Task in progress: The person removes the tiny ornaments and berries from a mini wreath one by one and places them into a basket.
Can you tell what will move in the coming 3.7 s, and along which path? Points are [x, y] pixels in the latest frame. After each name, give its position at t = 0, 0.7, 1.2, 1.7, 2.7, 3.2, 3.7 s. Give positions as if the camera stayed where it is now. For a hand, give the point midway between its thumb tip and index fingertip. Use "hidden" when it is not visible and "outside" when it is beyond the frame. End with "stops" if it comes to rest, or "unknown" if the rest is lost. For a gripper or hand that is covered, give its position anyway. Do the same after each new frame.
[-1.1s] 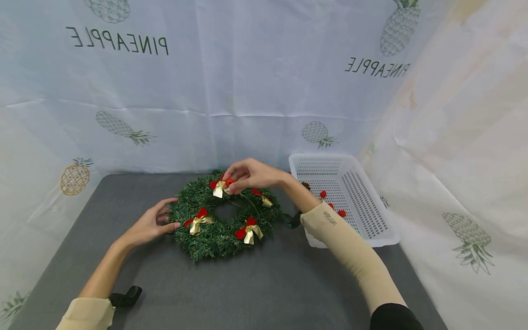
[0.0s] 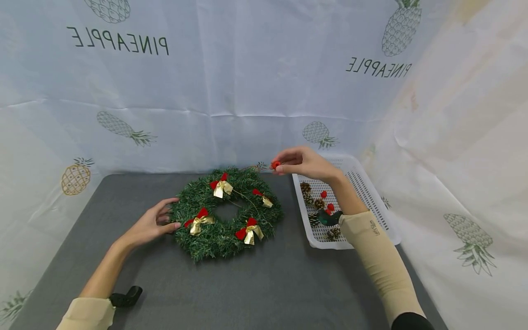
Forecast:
small red berry: [276, 165] [307, 170] [328, 172] [331, 177] [336, 189] stops
right hand: [275, 168] [309, 172] [329, 174] [333, 180] [337, 191] [339, 193] [338, 195]

